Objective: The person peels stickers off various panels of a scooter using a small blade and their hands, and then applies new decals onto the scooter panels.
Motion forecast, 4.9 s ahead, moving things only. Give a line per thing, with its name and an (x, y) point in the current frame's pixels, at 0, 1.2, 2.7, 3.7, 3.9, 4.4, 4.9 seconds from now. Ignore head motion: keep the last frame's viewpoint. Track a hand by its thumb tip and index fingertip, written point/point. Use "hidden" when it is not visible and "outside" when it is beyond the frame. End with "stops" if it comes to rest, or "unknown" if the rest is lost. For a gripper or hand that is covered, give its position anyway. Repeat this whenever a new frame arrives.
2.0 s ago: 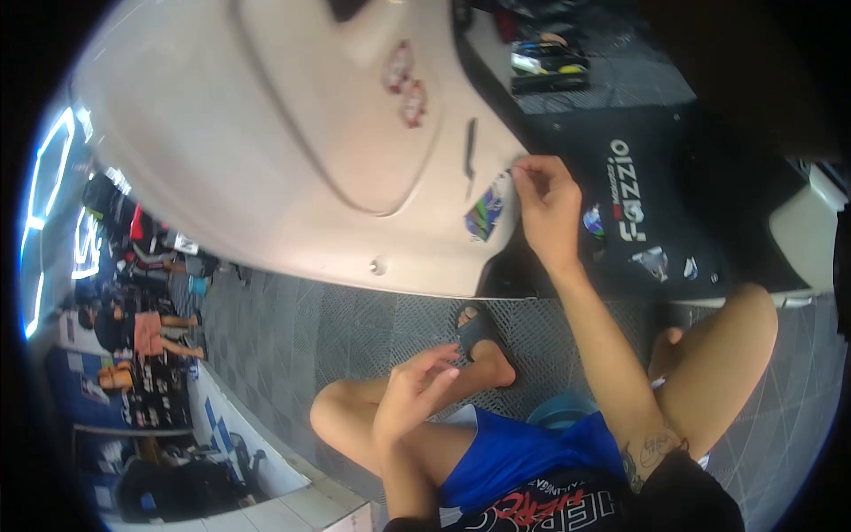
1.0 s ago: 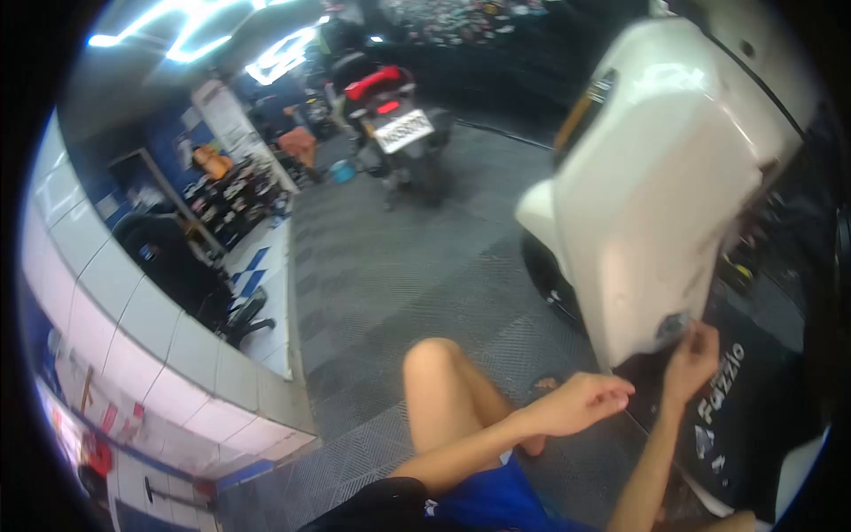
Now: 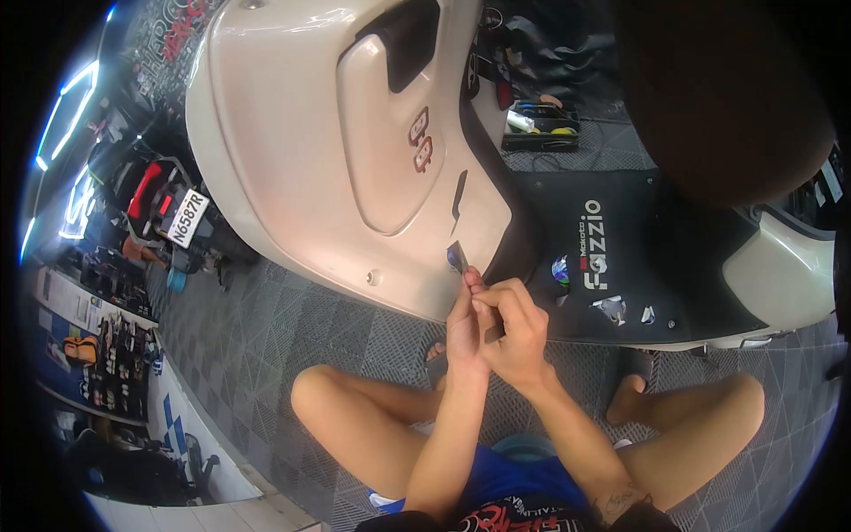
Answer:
blue-green patterned sticker: (457, 258) (578, 294) (591, 292) stops
small scraper blade: hidden hidden (538, 253) (486, 243) (485, 245) stops
left hand: (461, 280)/(468, 273) (569, 302)/(572, 303) (465, 325)/(474, 279) (422, 320)/(417, 289) (412, 320)/(416, 289) unknown
right hand: (483, 307)/(483, 298) (616, 279)/(615, 275) (546, 257)/(540, 255) (489, 248)/(494, 242) (488, 250)/(492, 244) stops

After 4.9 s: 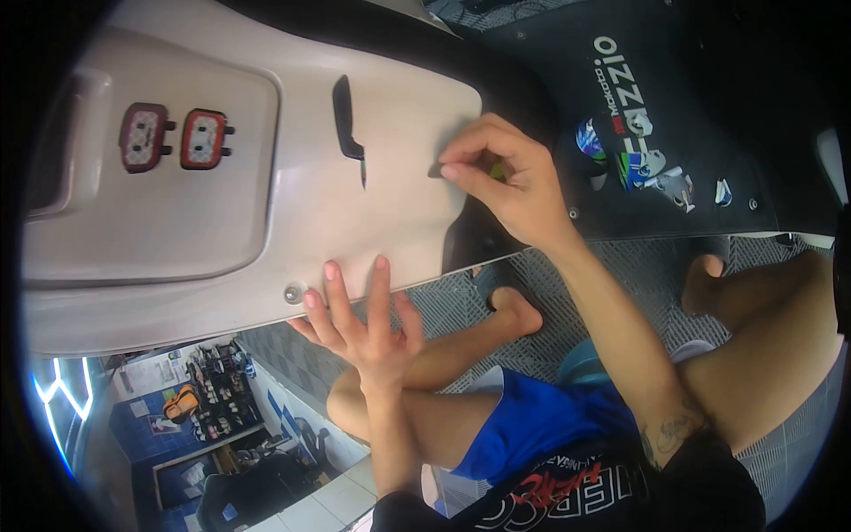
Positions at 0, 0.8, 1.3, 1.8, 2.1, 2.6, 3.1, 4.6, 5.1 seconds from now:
black strip decal: (346, 126) (346, 126) (346, 126) (346, 126) (346, 126) (346, 126) (346, 126) (351, 144) hidden
small scraper blade: (436, 170) (354, 69) (352, 66) (347, 68) (348, 69) (351, 71) hidden hidden hidden
right hand: (450, 175)/(447, 163) (372, 72)/(370, 57) (371, 64)/(367, 54) (365, 69)/(358, 55) (366, 72)/(361, 57) (366, 74)/(360, 59) (362, 128)/(355, 61) (385, 125)/(383, 123) (600, 90)/(605, 94)

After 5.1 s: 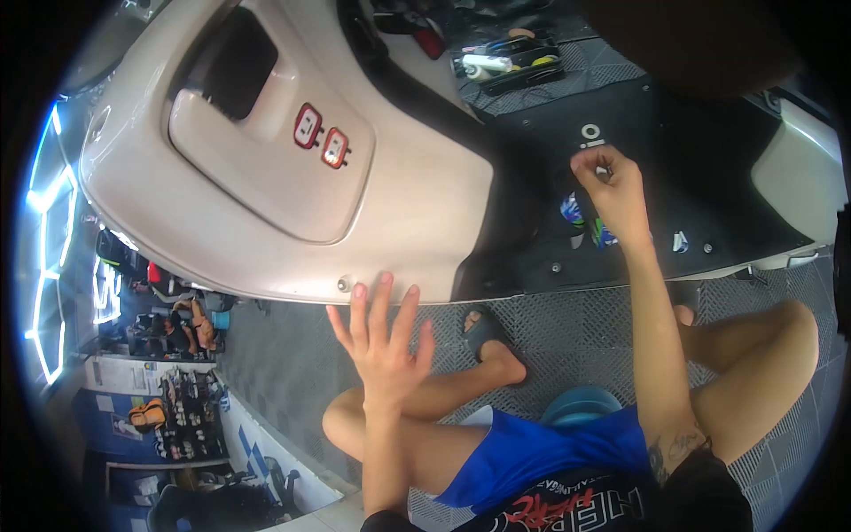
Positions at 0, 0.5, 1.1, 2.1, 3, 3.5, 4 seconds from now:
dark red cartoon sticker: (307, 126) (307, 126) (307, 126) (307, 126) (306, 133) (322, 146) (592, 178)
left hand: (422, 323)/(413, 290) (385, 331)/(376, 301) (307, 282)/(287, 254) (284, 184)/(243, 159) (296, 179)/(252, 157) (284, 195)/(246, 169) (285, 193)/(253, 162)
right hand: (576, 166)/(579, 169) (593, 184)/(612, 159) (388, 103)/(380, 103) (324, 122)/(311, 103) (330, 121)/(313, 98) (364, 155)/(350, 137) (588, 174)/(599, 172)

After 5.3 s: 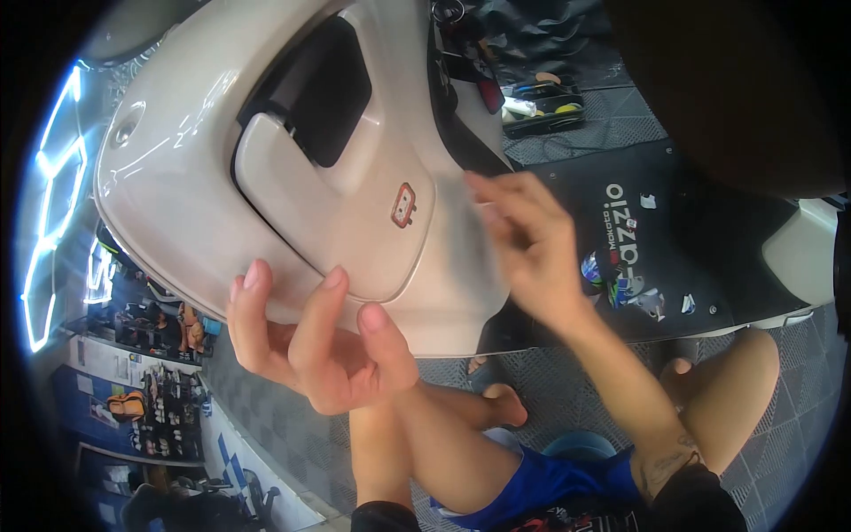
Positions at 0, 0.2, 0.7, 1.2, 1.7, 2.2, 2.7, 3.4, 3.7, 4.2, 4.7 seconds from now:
orange-red cartoon sticker: (403, 205) (403, 205) (399, 212) (408, 216) (406, 236) hidden hidden hidden hidden hidden hidden
left hand: (363, 306)/(327, 268) (363, 307)/(326, 270) (383, 304)/(350, 277) (370, 320)/(342, 288) (367, 333)/(341, 301) (337, 380)/(316, 352) (361, 412)/(350, 390) (369, 364)/(321, 346) (524, 353)/(503, 348) (479, 347)/(452, 332) (523, 361)/(534, 357)
right hand: (493, 214)/(469, 179) (428, 217)/(408, 162) (416, 191)/(413, 186) (424, 226)/(436, 214) (433, 235)/(440, 241) (637, 253)/(638, 240) (633, 252)/(636, 242) (567, 288)/(609, 307) (530, 400)/(567, 381) (546, 395)/(564, 382) (481, 347)/(500, 345)

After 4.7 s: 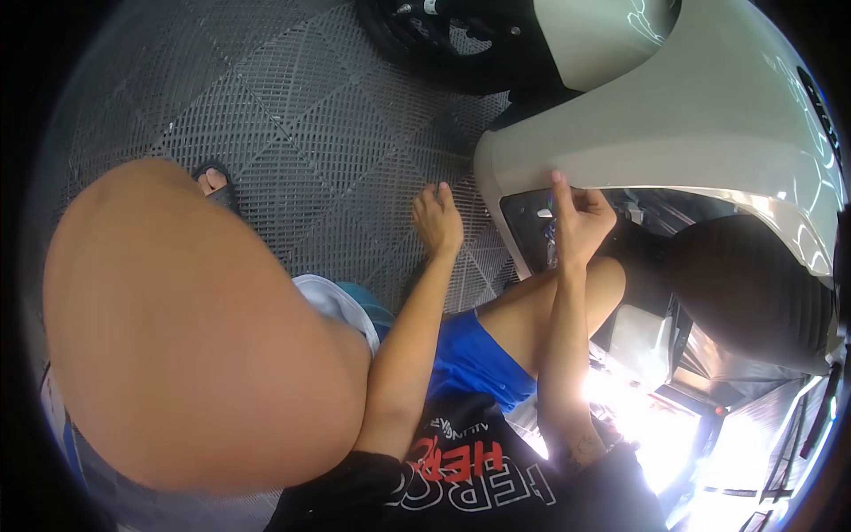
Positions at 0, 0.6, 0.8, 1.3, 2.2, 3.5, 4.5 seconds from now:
left hand: (443, 185)/(430, 187) (434, 201)/(429, 206) (452, 210)/(449, 211) (555, 219)/(538, 160) (634, 190)/(590, 119) (540, 152)/(515, 107) (470, 229)/(452, 240)
right hand: (554, 173)/(560, 191) (537, 196)/(542, 201) (501, 285)/(509, 284) (475, 329)/(479, 331) (465, 330)/(469, 327) (470, 333)/(475, 331) (496, 370)/(499, 362)

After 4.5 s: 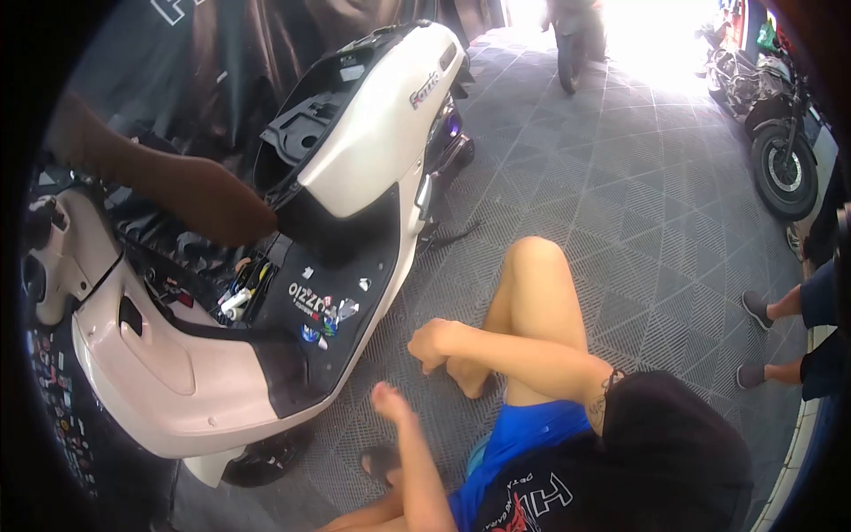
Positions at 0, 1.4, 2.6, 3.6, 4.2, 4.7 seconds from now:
left hand: (362, 389)/(380, 388) (333, 128)/(319, 144) (336, 127)/(319, 144) (334, 127)/(321, 143) (331, 133)/(316, 142) (333, 138)/(317, 149)
right hand: (429, 373)/(431, 356) (426, 287)/(446, 289) (422, 270)/(431, 270) (433, 273)/(447, 276) (428, 275)/(435, 275) (444, 211)/(451, 225)

